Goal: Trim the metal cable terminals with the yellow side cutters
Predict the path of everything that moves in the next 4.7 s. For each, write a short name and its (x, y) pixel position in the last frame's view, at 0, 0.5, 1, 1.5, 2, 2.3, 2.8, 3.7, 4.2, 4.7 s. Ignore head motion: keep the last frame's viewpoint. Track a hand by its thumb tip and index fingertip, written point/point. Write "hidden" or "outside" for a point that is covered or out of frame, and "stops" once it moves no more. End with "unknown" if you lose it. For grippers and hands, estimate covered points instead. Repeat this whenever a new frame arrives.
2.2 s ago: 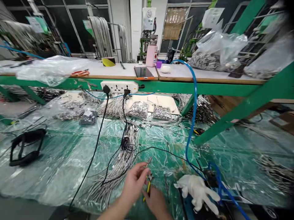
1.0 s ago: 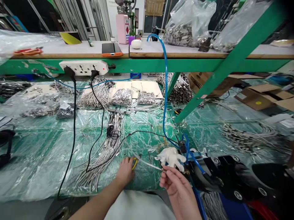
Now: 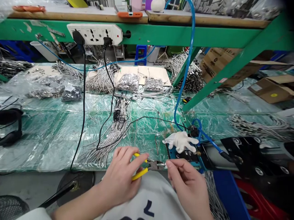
yellow side cutters: (145, 166) (145, 165) (146, 166) (145, 164) (143, 166) (144, 166) (143, 166) (144, 168) (144, 169) (142, 173)
white cable with metal terminal: (163, 165) (158, 162) (156, 162) (157, 161) (160, 162) (161, 162) (162, 163) (164, 164) (164, 166) (165, 174)
left hand: (136, 169)/(148, 157) (138, 169)/(147, 155) (141, 171)/(145, 159) (139, 168)/(145, 158) (139, 168)/(146, 155) (140, 167)/(146, 158) (140, 168)/(145, 159) (139, 170)/(148, 159) (139, 171)/(148, 165) (140, 172)/(146, 168)
right hand: (167, 164)/(166, 167) (159, 163)/(158, 162) (160, 164)/(158, 163) (159, 163)/(158, 161) (164, 159)/(162, 162) (165, 160)/(162, 162) (166, 159)/(163, 163) (169, 160)/(165, 163) (168, 164)/(165, 164) (167, 177)/(165, 179)

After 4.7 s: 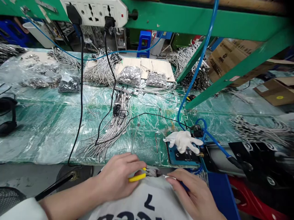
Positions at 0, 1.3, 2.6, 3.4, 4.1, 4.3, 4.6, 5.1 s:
yellow side cutters: (143, 174) (146, 166) (144, 169) (143, 174) (146, 155) (151, 162) (148, 159) (144, 155)
white cable with metal terminal: (167, 177) (168, 168) (163, 170) (167, 177) (164, 168) (163, 166) (159, 165) (156, 162)
left hand: (140, 173)/(147, 169) (143, 165)/(150, 158) (141, 169)/(147, 162) (142, 181)/(141, 186) (150, 162)/(153, 154) (159, 170)/(157, 167) (155, 166)/(154, 163) (151, 160)/(150, 159)
right hand: (170, 180)/(167, 182) (167, 170)/(165, 165) (167, 168)/(166, 180) (173, 174)/(167, 176) (171, 161)/(168, 162) (172, 160)/(168, 159) (167, 169)/(163, 163) (160, 169)/(165, 173)

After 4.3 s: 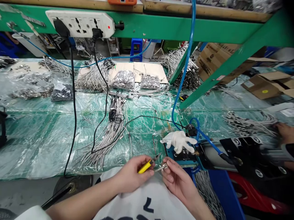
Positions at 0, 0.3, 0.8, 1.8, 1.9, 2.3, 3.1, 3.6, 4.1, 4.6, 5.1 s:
yellow side cutters: (147, 166) (144, 163) (141, 159) (137, 155) (137, 156) (137, 157) (141, 162) (141, 164) (140, 167) (140, 171) (130, 177)
white cable with metal terminal: (159, 169) (156, 167) (153, 165) (148, 160) (148, 160) (149, 161) (155, 162) (154, 163) (155, 165) (146, 156) (132, 162)
left hand: (156, 173)/(155, 170) (152, 169)/(151, 167) (148, 164)/(147, 162) (145, 161)/(143, 161) (145, 163)/(143, 162) (146, 162)/(144, 163) (136, 165)/(146, 153) (136, 167)/(146, 159) (140, 170)/(148, 162) (147, 177)/(148, 174) (130, 182)/(140, 168)
right hand: (168, 162)/(164, 161) (163, 171)/(160, 165) (158, 171)/(162, 175) (158, 151)/(158, 160) (157, 152)/(157, 160) (157, 154)/(155, 158) (165, 153)/(165, 162) (163, 153)/(162, 162) (165, 154)/(163, 160) (160, 157)/(159, 159) (147, 168)/(150, 179)

